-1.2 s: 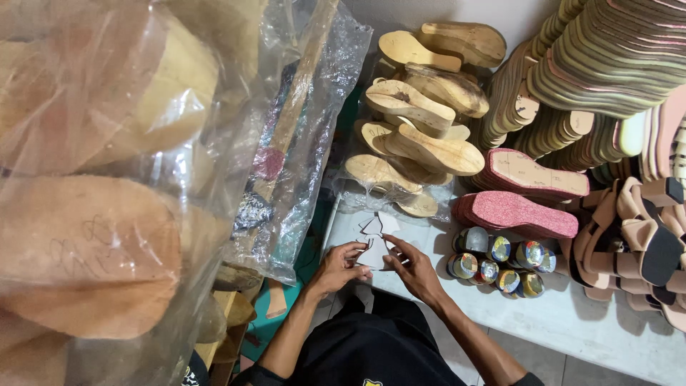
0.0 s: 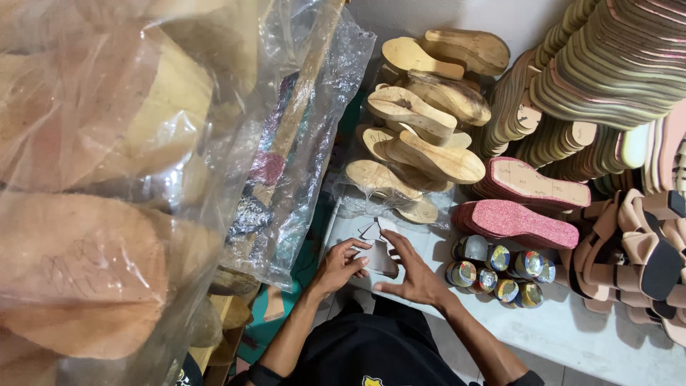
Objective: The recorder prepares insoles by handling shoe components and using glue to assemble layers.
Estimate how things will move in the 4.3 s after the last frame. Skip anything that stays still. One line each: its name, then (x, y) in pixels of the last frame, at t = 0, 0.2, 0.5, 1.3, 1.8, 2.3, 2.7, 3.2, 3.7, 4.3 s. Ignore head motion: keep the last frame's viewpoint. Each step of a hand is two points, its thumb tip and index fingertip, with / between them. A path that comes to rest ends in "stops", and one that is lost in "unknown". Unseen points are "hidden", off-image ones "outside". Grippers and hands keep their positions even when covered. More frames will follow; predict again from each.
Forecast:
white cut-out shoe piece: (375, 257) (374, 259) (370, 259) (358, 246) (363, 254) (360, 255) (360, 255) (362, 254) (368, 256) (370, 260)
white cut-out shoe piece: hidden hidden hidden (395, 253) (395, 255) (393, 252) (394, 255) (400, 246) (380, 256) hidden
left hand: (367, 261)/(369, 249) (367, 260)/(367, 250) (367, 260)/(370, 251) (349, 252)/(345, 237) (354, 258)/(352, 245) (352, 257)/(350, 246) (352, 259)/(351, 248) (352, 258)/(351, 246) (364, 264)/(366, 251) (365, 273)/(368, 251)
right hand: (375, 285)/(382, 231) (369, 298)/(372, 233) (373, 281)/(373, 240) (403, 265)/(400, 243) (399, 260)/(404, 242) (401, 258)/(403, 245) (391, 266)/(398, 242) (408, 246)/(408, 241) (383, 254)/(385, 251) (382, 250)/(390, 250)

